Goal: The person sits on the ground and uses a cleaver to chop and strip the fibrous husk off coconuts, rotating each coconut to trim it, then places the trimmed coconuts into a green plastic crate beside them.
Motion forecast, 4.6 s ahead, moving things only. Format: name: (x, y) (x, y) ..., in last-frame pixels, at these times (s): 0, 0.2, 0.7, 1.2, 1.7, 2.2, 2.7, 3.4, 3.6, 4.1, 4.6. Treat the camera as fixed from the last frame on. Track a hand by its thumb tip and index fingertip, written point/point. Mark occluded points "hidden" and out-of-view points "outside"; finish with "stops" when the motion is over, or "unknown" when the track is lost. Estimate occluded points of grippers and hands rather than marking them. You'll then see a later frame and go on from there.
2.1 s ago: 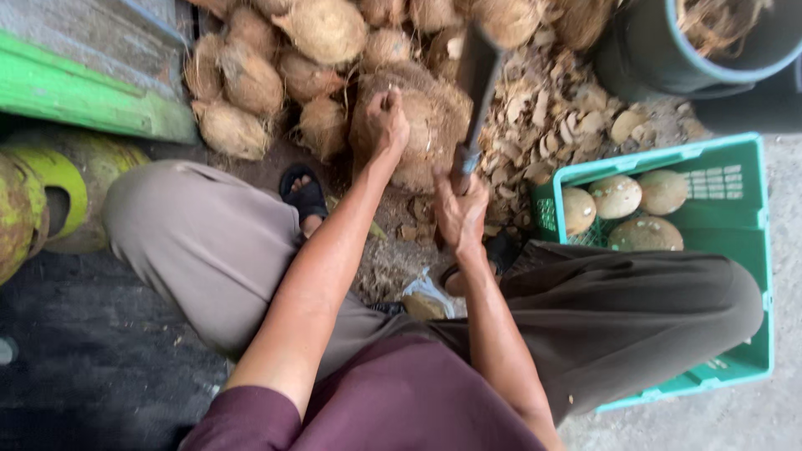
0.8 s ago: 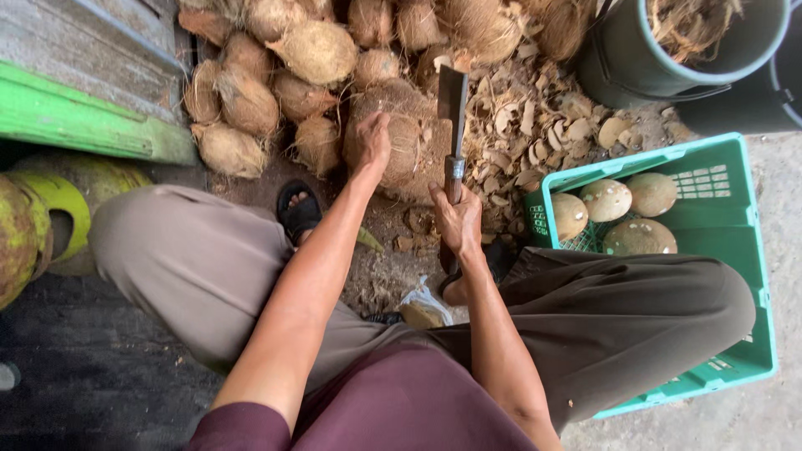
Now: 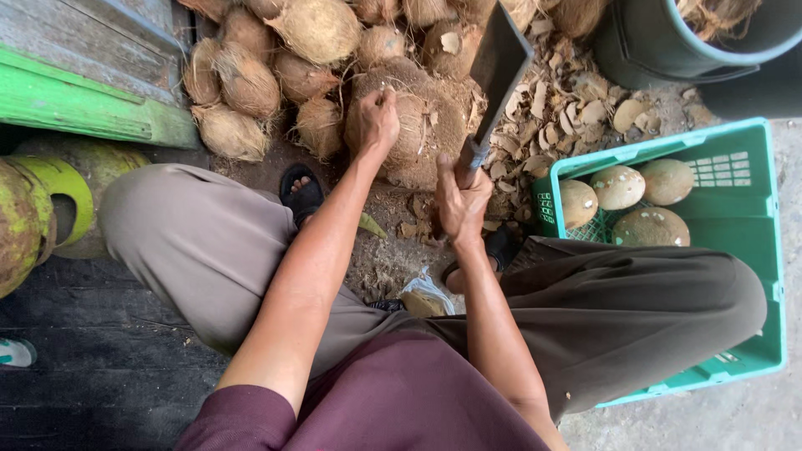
cleaver with wooden handle: (484, 129) (439, 146) (435, 153) (447, 144) (486, 124) (463, 144) (436, 152) (432, 160) (435, 160) (443, 138) (451, 128)
left hand: (390, 75)/(393, 92) (388, 87)/(396, 104) (397, 94)/(389, 111) (379, 84)/(385, 103) (384, 88)/(388, 111) (387, 88)/(393, 106) (390, 87)/(393, 105) (378, 94)/(381, 98) (379, 91)/(382, 99) (380, 88)/(382, 105) (389, 91)/(383, 108)
right hand: (437, 167)/(441, 190) (425, 174)/(431, 191) (426, 186)/(431, 197) (429, 178)/(437, 197) (439, 167)/(440, 188) (430, 174)/(436, 196) (422, 182)/(428, 197) (418, 190)/(424, 201) (421, 191)/(430, 204) (425, 175)/(430, 191) (426, 168)/(432, 187)

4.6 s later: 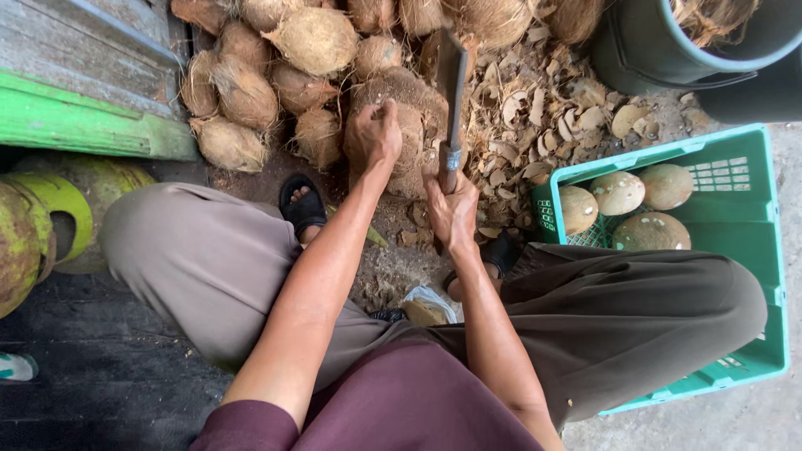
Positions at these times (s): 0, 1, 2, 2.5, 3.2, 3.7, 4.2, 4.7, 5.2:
cleaver with wooden handle: (451, 138) (447, 160) (449, 155) (471, 138) (455, 146) (446, 147) (437, 169) (476, 148) (447, 169)
left hand: (388, 100)/(383, 118) (391, 115)/(368, 107) (389, 88)/(390, 104) (394, 87)/(393, 101) (393, 88)/(396, 99) (397, 90)/(401, 103) (379, 103)/(373, 116) (384, 99)/(385, 123) (390, 98)/(382, 111)
right hand: (426, 178)/(433, 196) (429, 185)/(436, 193) (433, 182)/(437, 199) (436, 178)/(437, 192) (430, 182)/(437, 191) (428, 182)/(433, 197) (424, 200)/(434, 213) (435, 187)/(437, 205) (428, 186)/(430, 200)

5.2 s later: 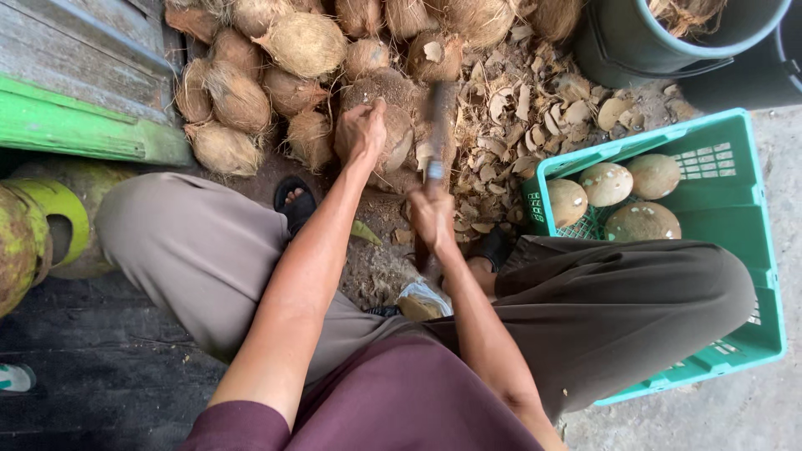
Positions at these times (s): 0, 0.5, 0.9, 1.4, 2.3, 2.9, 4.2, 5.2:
cleaver with wooden handle: (435, 160) (437, 149) (427, 165) (422, 159) (459, 135) (417, 162) (441, 149) (430, 144)
left hand: (378, 96)/(372, 110) (377, 97)/(374, 116) (386, 103)/(376, 119) (365, 98)/(360, 119) (369, 106)/(370, 123) (370, 103)/(369, 120) (364, 97)/(367, 115) (362, 100)/(367, 122)

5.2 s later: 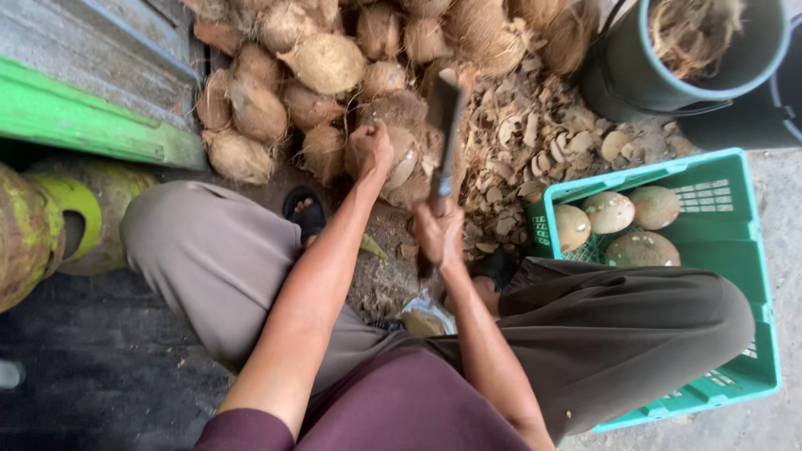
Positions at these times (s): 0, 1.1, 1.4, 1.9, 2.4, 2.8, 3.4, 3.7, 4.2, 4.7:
cleaver with wooden handle: (444, 165) (460, 160) (445, 167) (458, 159) (452, 169) (462, 169) (441, 161) (430, 186) (433, 185) (450, 164)
left hand: (379, 120)/(382, 140) (382, 123)/(384, 142) (381, 122)/(381, 139) (386, 123)/(383, 138) (383, 121)/(384, 139) (385, 122)/(386, 140) (383, 124)/(384, 143) (388, 121)/(383, 138) (401, 137)/(379, 119) (393, 119)/(384, 123)
right hand: (416, 200)/(419, 218) (429, 196)/(435, 212) (421, 200)/(425, 212) (424, 198)/(427, 215) (426, 194)/(431, 214) (426, 191)/(431, 215) (420, 197)/(426, 211) (414, 207)/(421, 219) (413, 205)/(422, 215) (433, 190)/(437, 202)

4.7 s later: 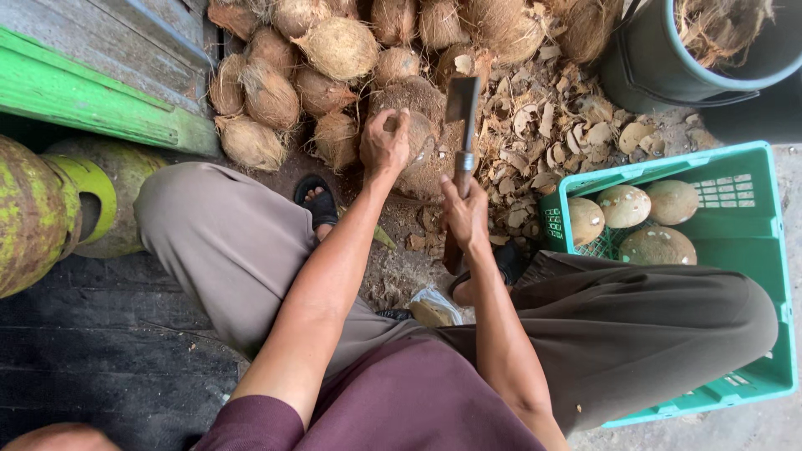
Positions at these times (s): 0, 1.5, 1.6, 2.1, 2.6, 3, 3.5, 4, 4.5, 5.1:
cleaver with wooden handle: (464, 155) (451, 169) (460, 164) (474, 157) (482, 149) (461, 154) (464, 166) (476, 155) (466, 150) (464, 158)

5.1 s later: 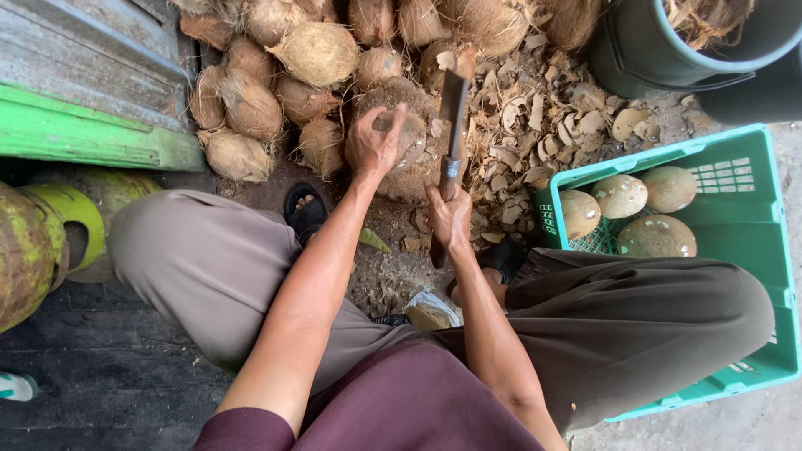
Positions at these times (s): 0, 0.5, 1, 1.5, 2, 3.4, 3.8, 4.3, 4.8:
cleaver with wooden handle: (451, 157) (431, 168) (459, 156) (473, 161) (446, 161) (447, 172) (419, 173) (468, 160) (448, 175)
brown coconut: (393, 138) (379, 149) (391, 138) (399, 137) (394, 138) (392, 139) (376, 152) (392, 145) (392, 145)
left hand: (403, 108)/(387, 109) (392, 130)/(366, 112) (405, 119)/(379, 104) (405, 100)/(398, 115) (397, 107)/(393, 125) (398, 110)/(383, 107) (379, 129)/(365, 116) (398, 109)/(389, 126) (396, 111)/(389, 130)
right hand: (428, 183)/(437, 201) (416, 195)/(423, 209) (434, 190)/(441, 208) (444, 187)/(446, 203) (430, 183)/(442, 206) (427, 192)/(435, 205) (408, 201)/(418, 216) (437, 191)/(444, 212) (433, 193)/(437, 211)

